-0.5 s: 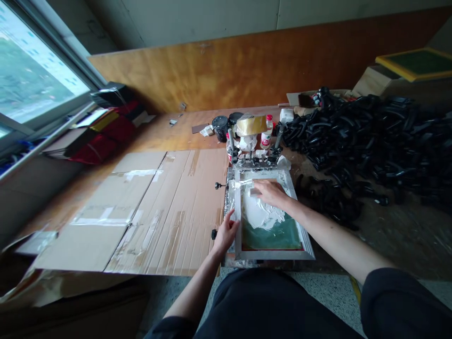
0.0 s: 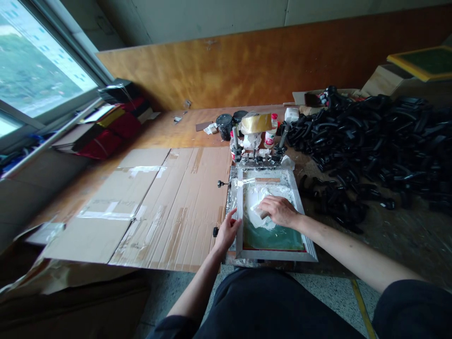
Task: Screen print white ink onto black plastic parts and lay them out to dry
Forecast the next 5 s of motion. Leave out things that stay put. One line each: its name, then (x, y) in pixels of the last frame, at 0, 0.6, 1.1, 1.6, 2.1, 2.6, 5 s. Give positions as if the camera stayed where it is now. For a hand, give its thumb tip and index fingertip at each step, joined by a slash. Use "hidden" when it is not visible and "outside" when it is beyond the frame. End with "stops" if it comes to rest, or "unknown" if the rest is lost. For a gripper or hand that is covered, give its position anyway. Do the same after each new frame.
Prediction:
aluminium screen printing frame: (270, 212) (281, 211) (286, 166) (286, 166) (286, 166) (274, 215) (288, 163)
small ink-covered squeegee: (263, 211) (260, 150) stops
black plastic handle: hidden hidden (257, 210) (210, 219) (208, 225) stops
left hand: (240, 220)/(236, 210) (228, 197)/(237, 197) (255, 211)/(263, 216) (213, 221)/(207, 224) (213, 189)/(218, 187) (233, 214)/(238, 208) unknown
right hand: (270, 214)/(264, 216) (280, 159)/(281, 149) (262, 215)/(265, 216) (300, 200)/(302, 201) (275, 212)/(263, 211) (304, 189)/(300, 185) (322, 203)/(324, 198)

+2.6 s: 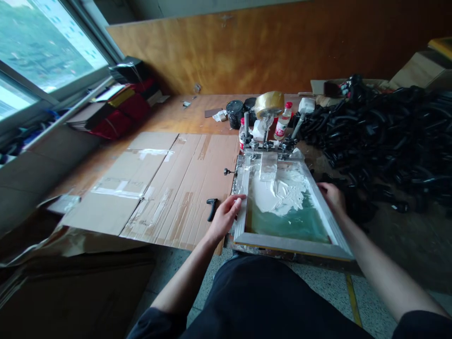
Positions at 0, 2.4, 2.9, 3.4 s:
aluminium screen printing frame: (281, 205) (301, 153) (301, 153) (280, 205)
black plastic handle: hidden (330, 196) (266, 202) hidden
right hand: (314, 183)/(309, 179) (330, 199)/(333, 194) (273, 204)/(262, 200) (318, 183)/(316, 181)

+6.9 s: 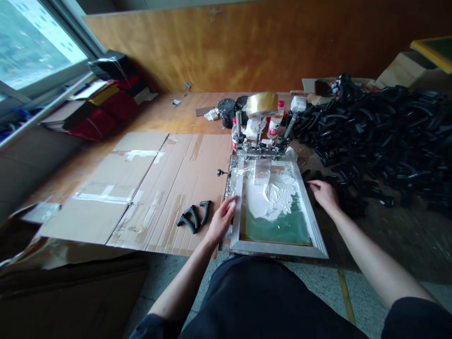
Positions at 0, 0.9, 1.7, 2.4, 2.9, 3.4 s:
aluminium screen printing frame: (273, 204) (270, 204) (300, 156) (292, 153) (292, 153) (278, 203)
small ink-covered squeegee: (262, 172) (257, 205) (264, 137) stops
black plastic handle: hidden hidden (261, 202) (178, 237) (187, 237) (187, 237)
left hand: (235, 204)/(238, 199) (239, 210)/(236, 203) (222, 158)/(237, 157) (182, 228)/(188, 235) (202, 191)/(203, 199) (229, 195)/(237, 192)
right hand: (306, 181)/(305, 180) (267, 208)/(260, 209) (275, 197)/(280, 196) (322, 191)/(330, 187) (269, 202)/(260, 200) (302, 183)/(295, 179)

